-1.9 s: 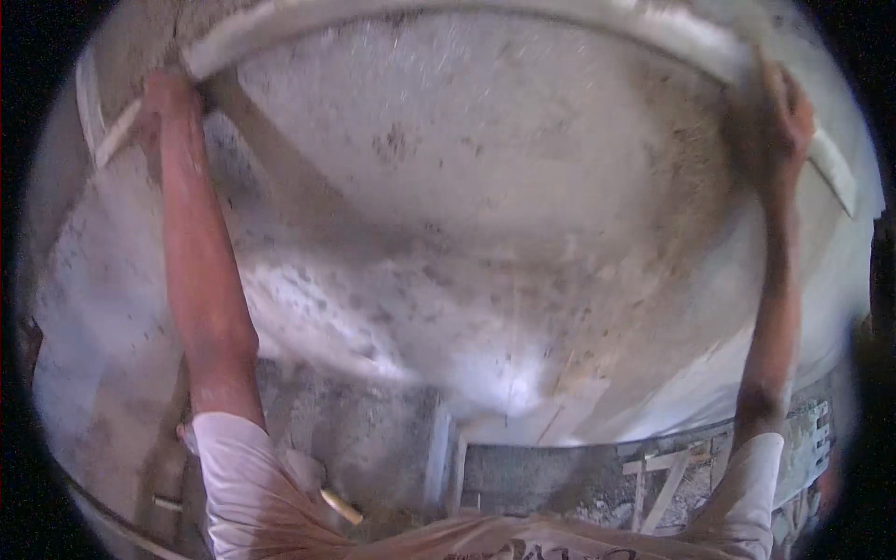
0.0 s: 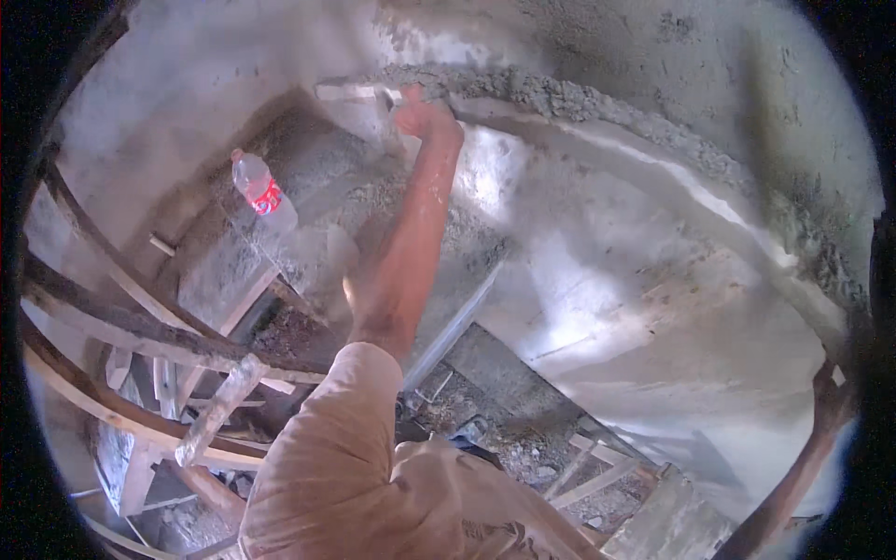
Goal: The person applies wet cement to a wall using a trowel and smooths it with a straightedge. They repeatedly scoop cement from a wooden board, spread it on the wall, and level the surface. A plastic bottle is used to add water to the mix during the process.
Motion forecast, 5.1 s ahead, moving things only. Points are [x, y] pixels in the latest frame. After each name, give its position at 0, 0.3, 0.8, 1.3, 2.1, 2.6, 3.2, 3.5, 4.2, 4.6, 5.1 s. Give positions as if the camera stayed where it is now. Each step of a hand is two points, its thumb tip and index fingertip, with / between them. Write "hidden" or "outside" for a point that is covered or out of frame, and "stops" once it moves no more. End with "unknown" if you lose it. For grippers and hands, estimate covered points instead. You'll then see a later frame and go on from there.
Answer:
long metal straightedge: [644, 175] [656, 179] [576, 224] [557, 96] [497, 257] [534, 286] [467, 281] [471, 122] [664, 372] [738, 378] [823, 442]
left hand: [405, 80]/[414, 88] [376, 108]/[385, 111] [367, 125]/[345, 133] [342, 113]/[322, 90] [327, 172]/[333, 163] [375, 226]/[379, 226] [390, 148]/[392, 162] outside [689, 196]/[749, 223] [679, 456]/[694, 437] [672, 495]/[685, 471]

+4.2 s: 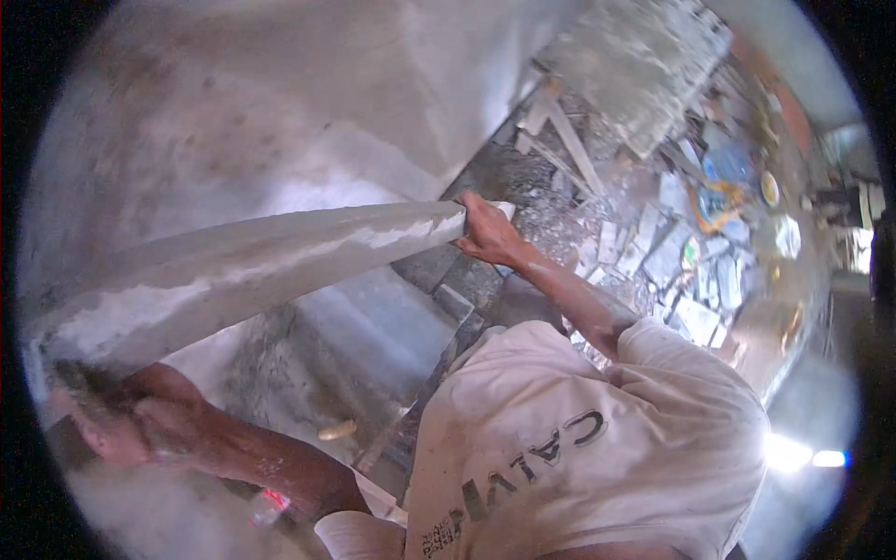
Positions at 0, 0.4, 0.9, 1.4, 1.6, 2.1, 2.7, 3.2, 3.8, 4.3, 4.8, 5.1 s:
long metal straightedge: [238, 273] [281, 73] hidden [503, 2] [482, 37] [474, 50] stops
clear plastic bottle with red label: [272, 504] [272, 504] [272, 504] [272, 504] [272, 504] [272, 504] [267, 500] [275, 500] [289, 501] [323, 507] [344, 500] [336, 493]
trowel with wooden handle: [325, 431] [325, 431] [325, 431] [325, 431] [325, 431] [315, 433] [330, 431] [287, 321] [246, 346] [265, 432] [318, 502] [248, 470]
left hand: [98, 386]/[73, 366] [430, 131]/[408, 102] [566, 81]/[535, 58] [423, 242]/[408, 231] [378, 375]/[370, 368] [282, 480]/[284, 492] [267, 479]/[268, 500] [274, 481]/[277, 497] [289, 480]/[293, 488] [321, 484]/[332, 501] [338, 483]/[352, 491] [337, 481]/[350, 488]
right hand: [456, 240]/[456, 202] [528, 203]/[545, 174] [547, 120]/[552, 95] [527, 106]/[550, 89] [498, 184]/[499, 164] [323, 436]/[324, 416] [349, 435]/[346, 419] [307, 336]/[314, 326] [269, 354]/[268, 346] [271, 429]/[268, 420] [303, 483]/[301, 482] [261, 469]/[258, 468]

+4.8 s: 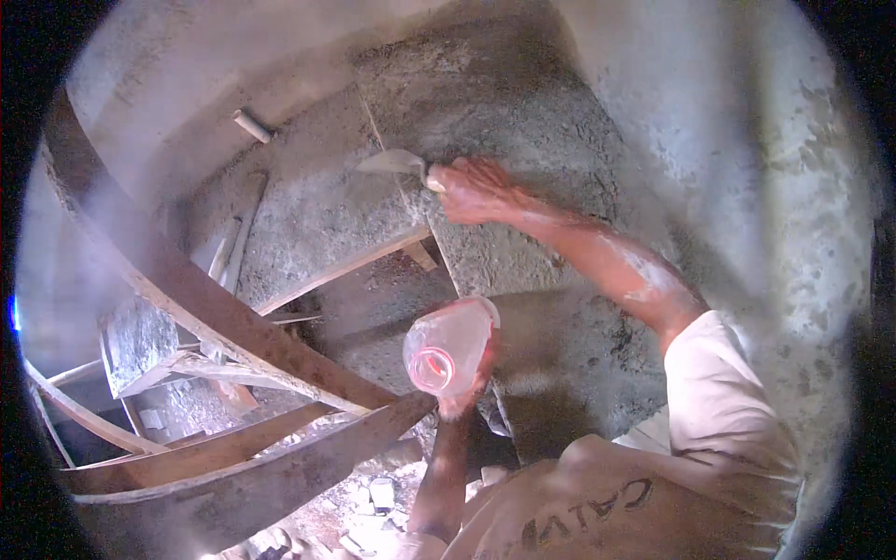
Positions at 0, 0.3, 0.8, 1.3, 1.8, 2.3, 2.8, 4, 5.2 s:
clear plastic bottle with red label: [451, 346] [469, 338] [463, 359] [460, 359] [447, 318] [422, 281] [437, 283] hidden hidden
trowel with wooden handle: [407, 167] [516, 71] [527, 37] [443, 71] [476, 234] [607, 284] [616, 390] [531, 194] [547, 95]
left hand: [479, 338]/[434, 310] [484, 341]/[441, 312] [473, 336]/[436, 316] [481, 333]/[447, 313] [487, 317]/[449, 294] [398, 299]/[449, 269] [489, 302]/[443, 261] unknown
right hand: [464, 180]/[463, 172] [509, 101]/[511, 93] [522, 51]/[528, 46] [440, 100]/[437, 90] [511, 245]/[507, 229] [610, 343]/[614, 341] [615, 418]/[611, 420] [517, 201]/[516, 209] [530, 93]/[527, 100]

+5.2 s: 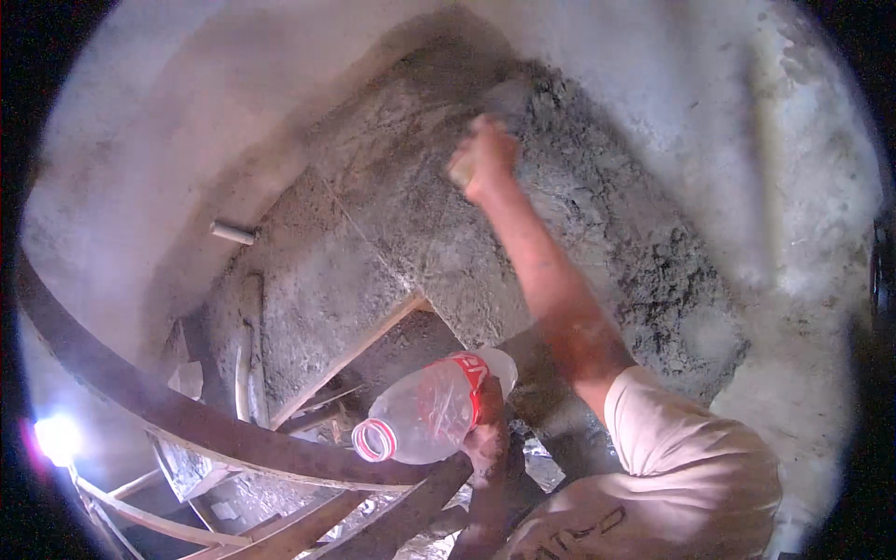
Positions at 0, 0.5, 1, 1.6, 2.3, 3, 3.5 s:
clear plastic bottle with red label: hidden hidden hidden [429, 363] [435, 348] [507, 318] [542, 353]
trowel with wooden handle: [498, 112] [508, 152] [472, 155] [573, 232] [670, 218] [733, 327] [714, 413]
right hand: [480, 118]/[480, 125] [488, 172]/[487, 183] [523, 142]/[522, 147] [555, 237]/[553, 245] [694, 269]/[693, 259] [729, 380]/[736, 359] [692, 462]/[701, 454]

